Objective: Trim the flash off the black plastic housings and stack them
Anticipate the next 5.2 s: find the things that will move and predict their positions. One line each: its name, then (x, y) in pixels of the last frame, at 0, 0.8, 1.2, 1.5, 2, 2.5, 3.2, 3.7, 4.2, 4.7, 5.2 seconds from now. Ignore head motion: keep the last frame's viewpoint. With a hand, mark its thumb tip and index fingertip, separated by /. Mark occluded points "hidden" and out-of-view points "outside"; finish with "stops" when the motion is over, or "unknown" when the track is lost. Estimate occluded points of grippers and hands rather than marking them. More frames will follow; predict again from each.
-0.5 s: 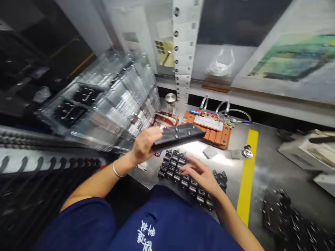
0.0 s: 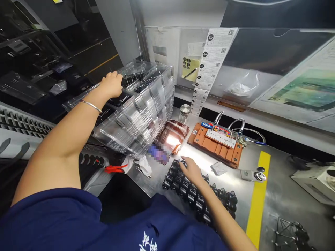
black plastic housing: (125, 86) (149, 81) stops
amber film strip: hidden (169, 139) (197, 133) (207, 147) (172, 136) (172, 138) (170, 142) (174, 137) (175, 137) (187, 143) (225, 161)
left hand: (130, 89)/(121, 75) (167, 147)/(165, 148) (165, 147)/(170, 144) (165, 143)/(168, 142) (163, 135)/(165, 133) (167, 143)/(170, 143) (162, 140)/(162, 140) (171, 143)/(172, 142) (172, 142)/(172, 142) (164, 138)/(165, 140) (164, 139)/(165, 134)
right hand: (180, 162)/(179, 157) (171, 146)/(170, 148) (201, 141)/(200, 141) (205, 147)/(207, 142) (172, 147)/(171, 143) (173, 150)/(173, 145) (176, 149)/(174, 145) (169, 140)/(168, 141) (173, 140)/(171, 142) (204, 145)/(205, 148) (234, 165)/(234, 168)

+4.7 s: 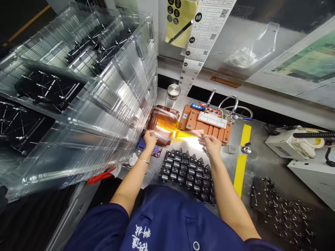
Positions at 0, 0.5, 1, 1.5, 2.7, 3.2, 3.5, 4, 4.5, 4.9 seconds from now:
amber film strip: (181, 134) (227, 153) (254, 161) (240, 151) (215, 121) stops
black plastic housing: (225, 180) (225, 180) (225, 180) (225, 180) (225, 180) (225, 180) (225, 180) (225, 180) (230, 184) (228, 145)
blue-handled valve lever: (246, 119) (246, 119) (246, 119) (250, 128) (247, 124) stops
left hand: (153, 130)/(154, 132) (152, 133)/(153, 125) (244, 125)/(245, 125) (249, 130)/(250, 132) (201, 119)/(198, 120) (201, 118)/(199, 118) (201, 118)/(199, 118) (201, 118)/(198, 118) (174, 126)/(171, 120) (189, 131)/(186, 122)
right hand: (200, 134)/(200, 137) (238, 157)/(236, 158) (255, 173)/(249, 172) (243, 161)/(237, 160) unknown

